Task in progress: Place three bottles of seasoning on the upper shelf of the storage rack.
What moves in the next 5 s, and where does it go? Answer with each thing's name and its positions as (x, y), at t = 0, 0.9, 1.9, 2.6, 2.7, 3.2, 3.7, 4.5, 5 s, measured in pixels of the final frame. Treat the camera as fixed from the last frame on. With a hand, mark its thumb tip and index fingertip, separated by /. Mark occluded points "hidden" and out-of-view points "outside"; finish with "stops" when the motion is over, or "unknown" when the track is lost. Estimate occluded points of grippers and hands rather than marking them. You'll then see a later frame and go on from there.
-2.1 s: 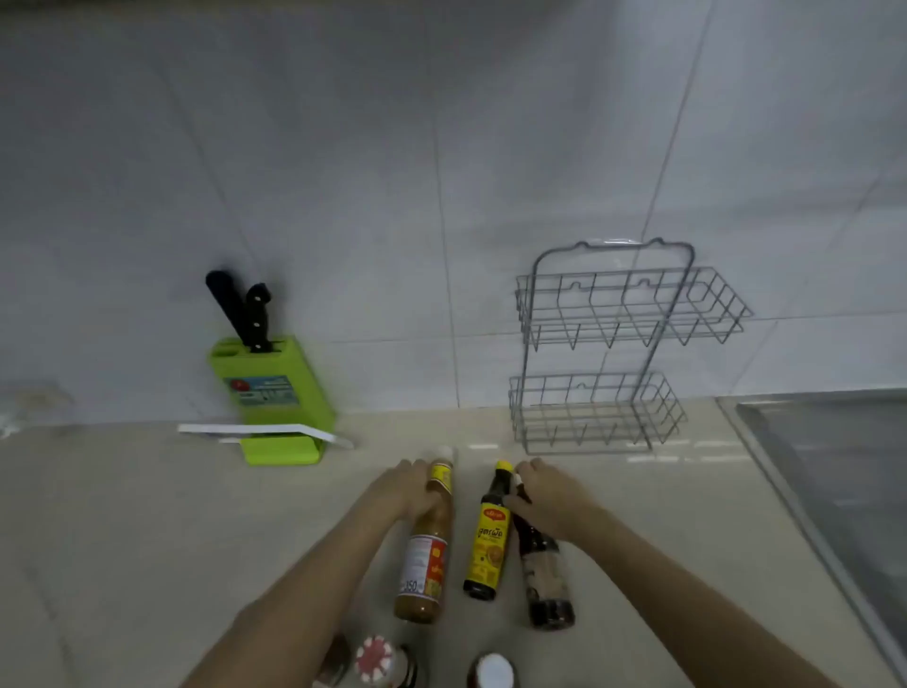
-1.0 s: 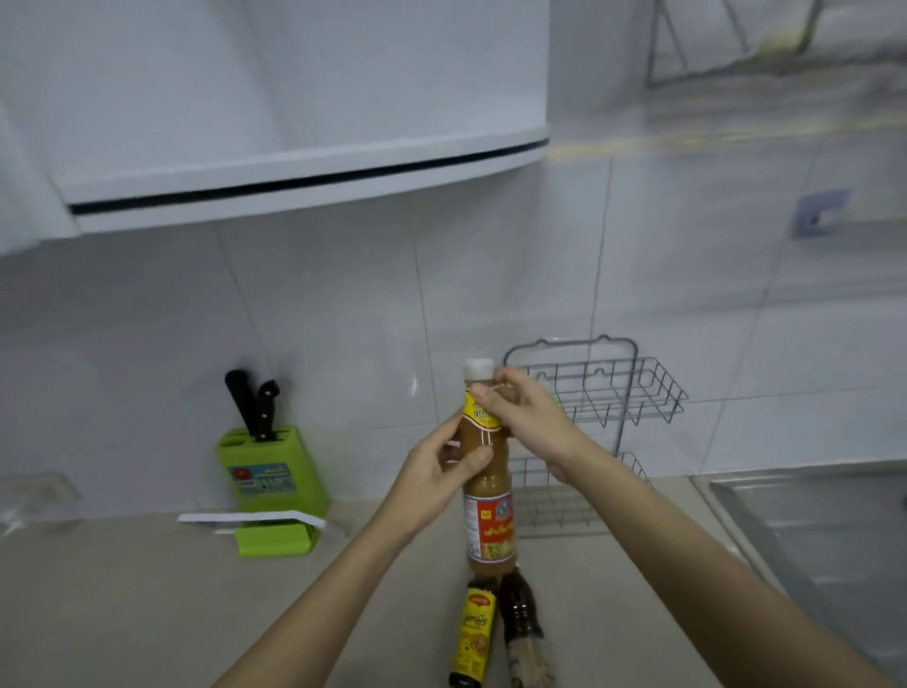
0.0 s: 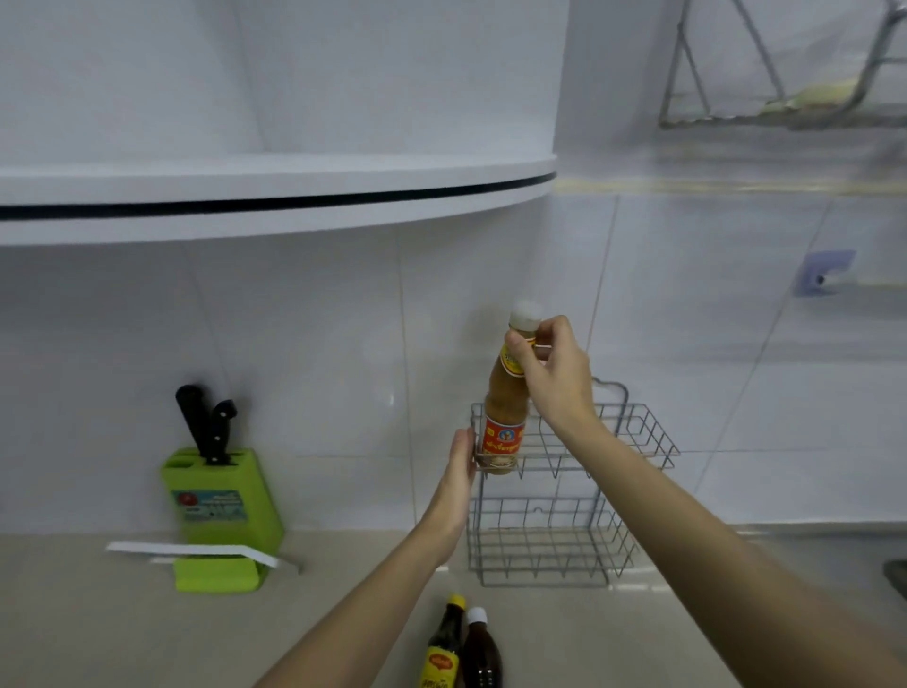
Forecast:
tall tan sauce bottle with red label: (509, 393) (490, 419) stops
Maggi bottle with yellow cap: (442, 657) (442, 657) (427, 672) (485, 582) (519, 530) (571, 388) (550, 417) (546, 421) (543, 412)
dark fish sauce bottle with white cap: (482, 664) (482, 664) outside (575, 591) (613, 532) (647, 372) (591, 406) (585, 415) (581, 406)
left hand: (462, 430)/(479, 426) (454, 484)/(442, 478) (454, 606)/(435, 586) (517, 509)/(504, 476) (548, 467)/(530, 432) (591, 332)/(583, 312) (569, 365)/(565, 363) (564, 364)/(566, 353) (541, 374)/(537, 382)
right hand: (508, 332)/(527, 336) (551, 417)/(556, 415) (494, 632)/(497, 642) (565, 504)/(574, 486) (592, 449)/(601, 430) (657, 295)/(662, 279) (596, 346)/(600, 330) (587, 358)/(598, 346) (621, 358)/(630, 347)

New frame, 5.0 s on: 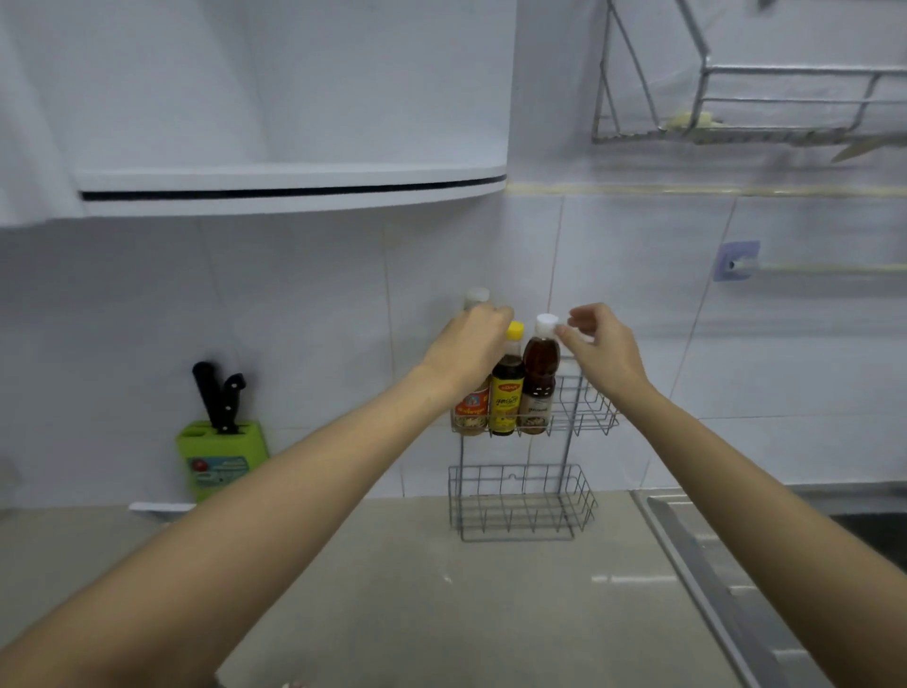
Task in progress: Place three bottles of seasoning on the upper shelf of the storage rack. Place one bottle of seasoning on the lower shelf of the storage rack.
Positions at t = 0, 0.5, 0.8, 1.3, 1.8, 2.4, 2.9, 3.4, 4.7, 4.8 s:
red sauce bottle with gold lid: outside outside outside outside (174, 646) (194, 629) (117, 622) (122, 606) (405, 533) (437, 519)
left hand: (495, 335)/(492, 342) (323, 501)/(322, 500) (143, 613)/(168, 586) outside (234, 617)/(234, 595) (252, 602)/(249, 583) (211, 570)/(193, 578) (200, 564)/(188, 576) (420, 559)/(431, 518) (415, 543)/(425, 504)
right hand: (561, 325)/(571, 317) (378, 513)/(381, 513) (226, 638)/(237, 618) outside/(197, 650) (189, 578)/(180, 533) (208, 554)/(194, 517) (71, 523)/(168, 482) (75, 474)/(171, 457) (408, 491)/(430, 471) (435, 488)/(453, 466)

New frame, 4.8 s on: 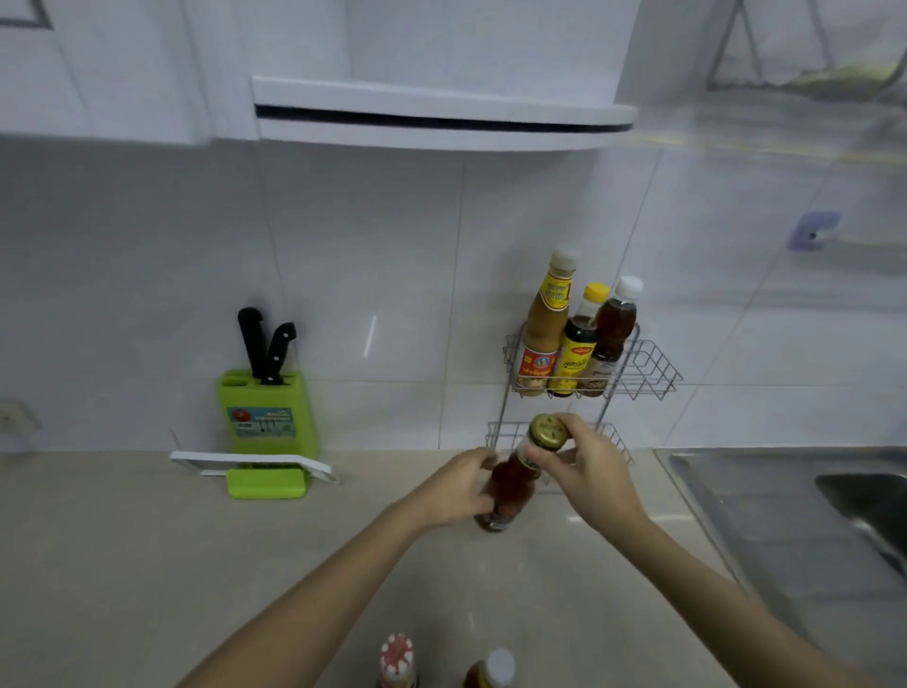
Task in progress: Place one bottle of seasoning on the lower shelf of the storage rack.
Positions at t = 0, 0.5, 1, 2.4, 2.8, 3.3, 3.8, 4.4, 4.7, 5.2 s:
red sauce bottle with gold lid: (516, 477) (542, 428) (524, 428) (517, 430) stops
dark sauce bottle with red-and-white cap: (397, 670) (397, 670) (397, 670) (397, 670) (397, 670) (397, 670) (398, 678) (397, 614) (408, 624) (424, 572)
left hand: (491, 498)/(493, 460) (507, 475)/(505, 449) (499, 479)/(511, 441) (493, 484)/(479, 473) (479, 482)/(481, 478) (361, 592)/(379, 588) outside/(413, 658) (417, 617)/(410, 593) (418, 614)/(428, 608) (439, 562)/(440, 547)
right hand: (528, 449)/(542, 427) (554, 437)/(563, 413) (521, 417)/(530, 403) (531, 428)/(533, 415) (536, 456)/(534, 451) (457, 571)/(450, 567) (384, 658)/(390, 617) (382, 530)/(430, 529) (372, 510)/(422, 501) (419, 463)/(408, 437)

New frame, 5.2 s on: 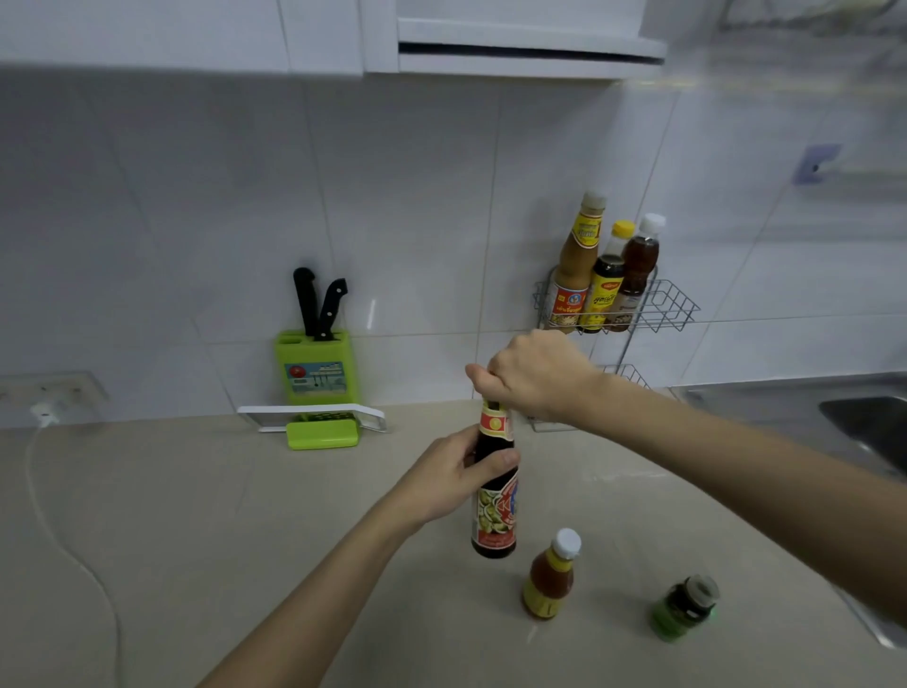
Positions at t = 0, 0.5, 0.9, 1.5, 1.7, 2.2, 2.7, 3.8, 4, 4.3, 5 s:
dark sauce bottle with red-and-white cap: (495, 474) (544, 426) (590, 405) (610, 367) (607, 361) (585, 374) (577, 377) stops
left hand: (519, 449)/(513, 445) (565, 399)/(567, 399) (607, 391)/(607, 394) (544, 408)/(538, 410) (548, 412)/(552, 405) (535, 415)/(525, 403) (542, 413)/(537, 391) (540, 415)/(536, 394) (541, 414)/(535, 394) (541, 414)/(532, 397) (512, 533)/(514, 523)
right hand: (490, 375)/(477, 356) (540, 345)/(551, 362) (598, 348)/(600, 349) (622, 345)/(634, 347) (617, 355)/(629, 342) (587, 358)/(592, 350) (573, 361)/(576, 359) (572, 375)/(574, 366) (574, 377)/(574, 362) (580, 382)/(582, 367) (590, 466)/(585, 470)

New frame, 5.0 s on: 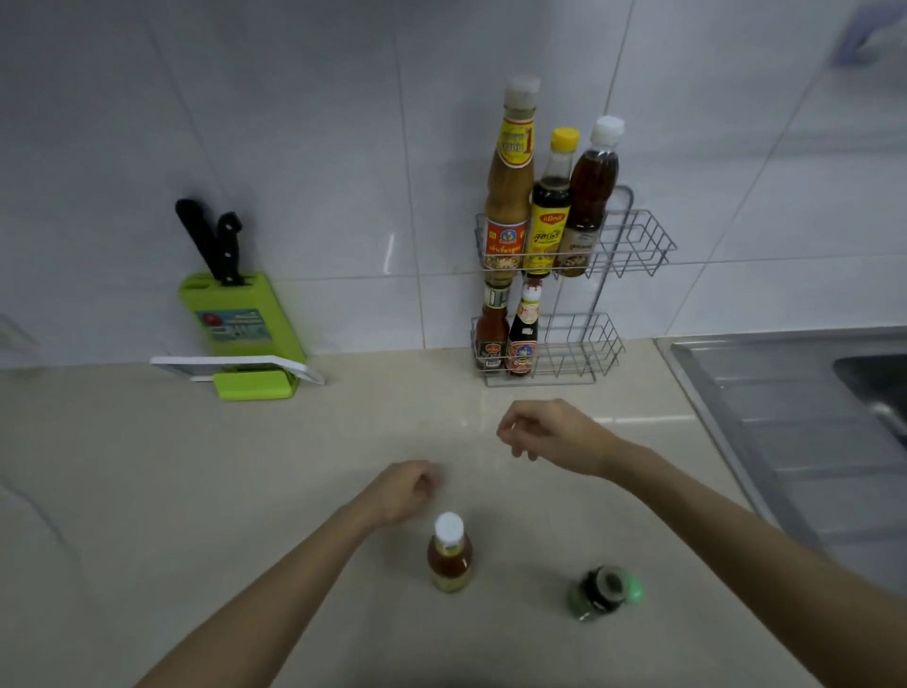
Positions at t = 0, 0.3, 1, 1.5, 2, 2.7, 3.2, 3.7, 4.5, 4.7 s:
small chili sauce bottle with yellow label: (449, 555) (450, 551) (454, 546) (449, 505) (482, 488) (581, 339) (585, 320) (556, 334) stops
left hand: (425, 502)/(433, 489) (472, 589)/(479, 533) (471, 569)/(475, 520) (458, 514)/(471, 486) (508, 487)/(513, 455) (480, 385)/(486, 387) (484, 360)/(469, 357) (488, 362)/(495, 350) (491, 375)/(487, 366) (508, 440)/(508, 431)
right hand: (499, 440)/(498, 442) (445, 550)/(435, 521) (424, 500)/(458, 472) (418, 421)/(460, 426) (468, 406)/(506, 421) (596, 298)/(609, 304) (602, 301)/(611, 301) (559, 306)/(567, 302) (562, 320)/(572, 308) (582, 383)/(587, 372)

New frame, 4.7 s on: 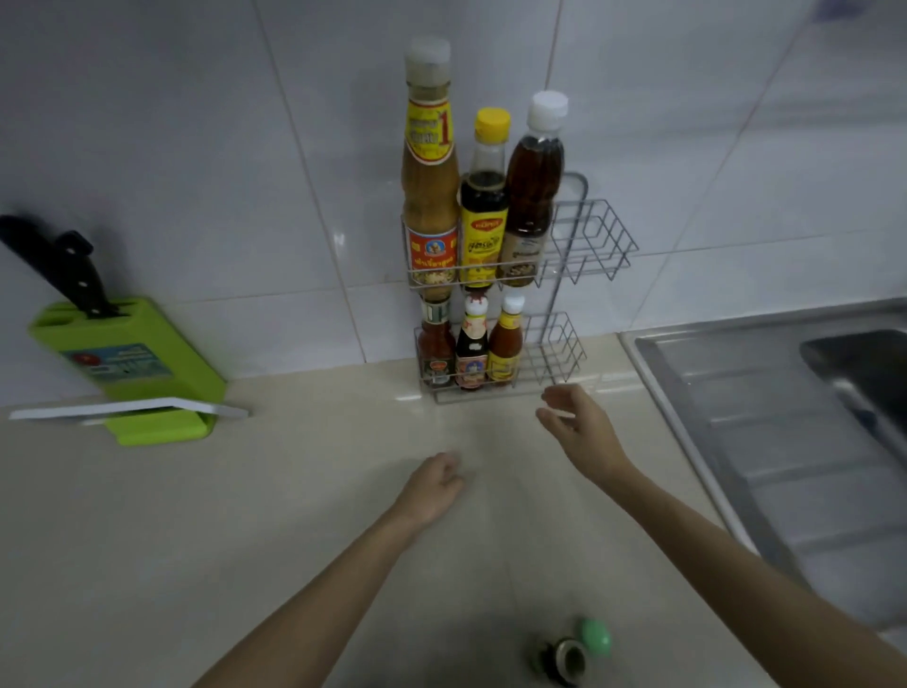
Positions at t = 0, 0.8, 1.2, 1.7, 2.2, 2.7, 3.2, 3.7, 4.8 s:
small dark bottle with green label: (558, 661) (557, 665) (560, 665) (548, 677) outside (559, 677) (545, 656) (554, 676) (557, 607)
green bottle cap: (595, 636) (603, 653) (615, 619) (581, 631) (627, 629) (601, 603) (566, 567) (574, 583) hidden
left hand: (461, 478)/(462, 463) outside/(565, 644) outside/(570, 636) outside/(565, 642) outside/(598, 672) outside/(577, 649) outside/(564, 628) outside/(576, 658) (600, 645)/(542, 614)
right hand: (540, 410)/(546, 395) (603, 664)/(598, 622) (617, 648)/(612, 609) (596, 643)/(561, 601) (593, 671)/(625, 621) (573, 641)/(603, 615) (588, 605)/(582, 533) (561, 615)/(555, 567) (578, 521)/(600, 543)

